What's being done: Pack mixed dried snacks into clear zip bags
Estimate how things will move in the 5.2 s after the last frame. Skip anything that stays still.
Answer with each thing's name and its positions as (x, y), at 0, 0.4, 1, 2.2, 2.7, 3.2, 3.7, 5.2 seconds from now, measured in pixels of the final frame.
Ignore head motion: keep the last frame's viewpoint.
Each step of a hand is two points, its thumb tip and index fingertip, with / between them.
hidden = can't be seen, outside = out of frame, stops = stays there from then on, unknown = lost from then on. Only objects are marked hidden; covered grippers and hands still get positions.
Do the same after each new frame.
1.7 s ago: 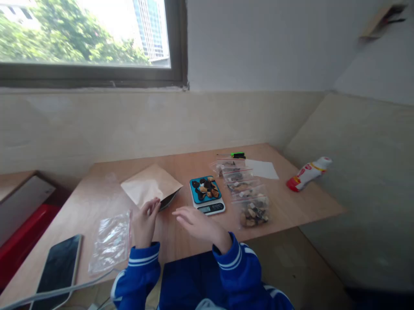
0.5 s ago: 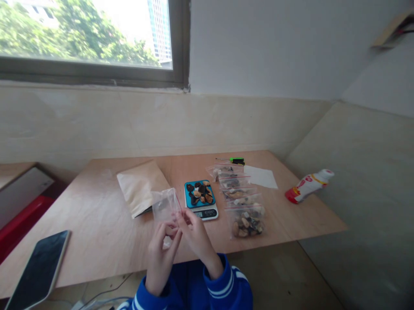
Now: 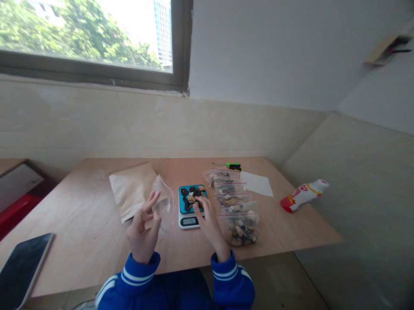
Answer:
clear zip bag with red seal: (162, 202) (168, 210) (171, 213) (168, 208) (171, 209) (168, 210) (165, 208) (161, 212)
handful of mixed dried snack slices: (192, 197) (192, 196) (205, 186) (169, 212) (172, 213) (170, 212) (168, 212) (164, 215)
left hand: (159, 212)/(152, 224) (163, 208)/(157, 218) (170, 206)/(165, 216) (162, 208)/(159, 217) (167, 206)/(164, 216) (163, 206)/(160, 215) (161, 207)/(158, 216) (157, 207)/(154, 218)
right hand: (195, 206)/(194, 198) (199, 201)/(195, 194) (203, 187)/(201, 181) (191, 196)/(187, 193) (190, 183)/(187, 180) (191, 189)/(187, 187) (190, 193)/(192, 189) (200, 189)/(201, 184)

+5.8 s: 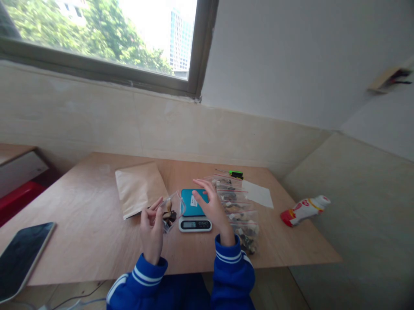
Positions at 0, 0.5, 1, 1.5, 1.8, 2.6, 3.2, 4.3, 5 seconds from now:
clear zip bag with red seal: (169, 214) (173, 239) (178, 257) (180, 249) (182, 254) (174, 255) (186, 241) (182, 249) (180, 249)
handful of mixed dried snack slices: (169, 217) (175, 242) (187, 259) (183, 253) (188, 258) (180, 260) (189, 244) (184, 254) (181, 253)
left hand: (162, 208)/(158, 217) (165, 216)/(158, 226) (154, 231)/(163, 247) (154, 239)/(158, 239) (158, 240)/(159, 242) (145, 245)/(145, 241) (162, 227)/(162, 228) (156, 235)/(158, 235) (163, 238)/(161, 238)
right hand: (195, 192)/(193, 181) (190, 225)/(185, 216) (202, 223)/(199, 229) (212, 226)/(199, 234) (217, 227)/(205, 234) (200, 233)/(197, 231) (214, 231)/(211, 230) (198, 235)/(197, 233) (192, 240)/(192, 242)

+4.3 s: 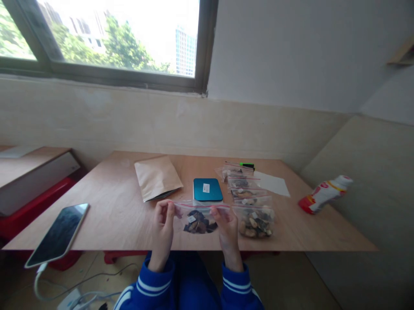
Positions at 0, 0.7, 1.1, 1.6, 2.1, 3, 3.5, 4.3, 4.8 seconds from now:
clear zip bag with red seal: (197, 220) (196, 220) (193, 219) (193, 218) (190, 217) (189, 221) (188, 224) (190, 229) (188, 231)
handful of mixed dried snack slices: (200, 224) (196, 223) (193, 222) (192, 221) (190, 219) (191, 222) (188, 227) (188, 235) (188, 236)
left hand: (174, 203)/(175, 207) (180, 208)/(178, 211) (176, 209)/(175, 212) (180, 213)/(179, 215) (181, 211)/(179, 213) (188, 215)/(187, 218) (183, 212)/(181, 212) (186, 212)/(187, 213) (184, 213)/(185, 215)
right hand: (212, 208)/(210, 209) (206, 213)/(206, 216) (204, 210)/(202, 206) (208, 209)/(208, 214) (205, 208)/(203, 210) (199, 210)/(197, 217) (197, 212)/(193, 210) (193, 209)/(192, 205) (190, 210)/(189, 211)

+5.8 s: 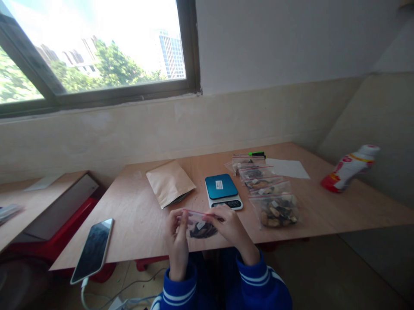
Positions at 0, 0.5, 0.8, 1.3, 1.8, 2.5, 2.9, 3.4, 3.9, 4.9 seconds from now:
clear zip bag with red seal: (201, 225) (199, 224) (205, 221) (264, 212) (277, 223) (275, 205) (273, 201) (274, 203) (274, 206) (282, 214)
handful of mixed dried snack slices: (202, 229) (202, 230) (208, 227) (267, 217) (275, 229) (273, 208) (274, 206) (275, 207) (274, 209) (281, 219)
left hand: (184, 213)/(186, 216) (178, 212)/(181, 216) (181, 208)/(183, 211) (204, 208)/(206, 209) (186, 208)/(189, 210) (177, 210)/(179, 210) (179, 209)/(181, 210) (180, 210)/(182, 212) (181, 210)/(184, 212) (191, 210)/(194, 214)
right hand: (206, 214)/(203, 218) (215, 213)/(213, 220) (223, 213)/(219, 211) (281, 203)/(277, 204) (290, 206)/(299, 199) (281, 199)/(292, 193) (263, 202)/(273, 192) (267, 202)/(272, 199) (269, 203)/(270, 203) (288, 202)/(291, 199)

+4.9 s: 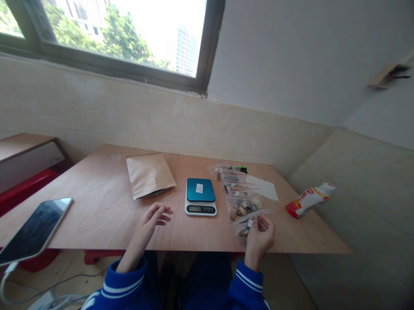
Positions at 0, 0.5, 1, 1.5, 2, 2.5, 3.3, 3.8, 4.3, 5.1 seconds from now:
clear zip bag with red seal: (249, 226) (184, 208) (172, 214) (160, 207) (161, 204) (196, 207) (177, 210) (160, 211) stops
handful of mixed dried snack slices: (246, 231) (181, 201) hidden hidden hidden (195, 210) (176, 222) (162, 219) (159, 223) (163, 216)
left hand: (166, 206)/(167, 211) (188, 222)/(185, 225) (180, 214)/(182, 217) (176, 211)/(169, 223) (176, 211)/(169, 223) (178, 215)/(176, 228) (166, 207)/(172, 204) (147, 209)/(153, 209) (146, 209)/(150, 210) (148, 206)/(149, 208)
right hand: (257, 217)/(259, 214) (191, 205)/(188, 205) (187, 209)/(177, 207) (170, 223)/(171, 218) (174, 219)/(173, 224) (214, 203)/(215, 207) (182, 212)/(187, 206) (158, 224)/(160, 211) (153, 232)/(157, 209) (157, 224)/(163, 206)

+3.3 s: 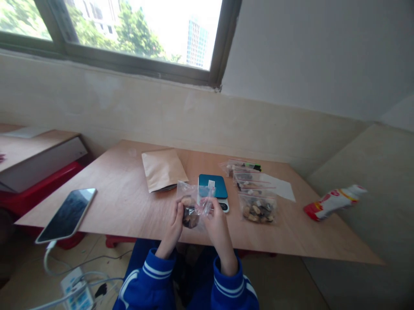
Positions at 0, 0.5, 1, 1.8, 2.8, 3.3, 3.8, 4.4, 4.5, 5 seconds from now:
clear zip bag with red seal: (193, 205) (177, 204) (176, 206) (178, 207) (187, 205) (179, 208) (177, 211) stops
brown kraft paper pouch: (164, 169) (164, 169) (164, 169) (164, 169) (164, 169) (164, 169) (165, 168) (167, 164) (169, 166) (173, 172)
handful of mixed dried snack slices: (190, 216) (177, 212) (174, 216) (177, 209) (200, 196) (196, 198) (203, 196) (206, 192) (202, 184) (175, 167)
left hand: (181, 201)/(186, 198) (163, 202)/(167, 202) (161, 201)/(164, 203) (163, 199)/(164, 201) (175, 199)/(172, 204) (168, 202)/(163, 200) (166, 190)/(163, 179) (160, 172)/(160, 169) (160, 168)/(160, 164) (165, 164)/(166, 163)
right hand: (197, 207)/(200, 201) (173, 216)/(174, 204) (169, 223)/(172, 202) (172, 216)/(177, 200) (197, 199)/(204, 191) (194, 201)/(199, 191) (202, 199)/(208, 191) (204, 195)/(212, 187) (203, 188)/(211, 180) (184, 171)/(176, 163)

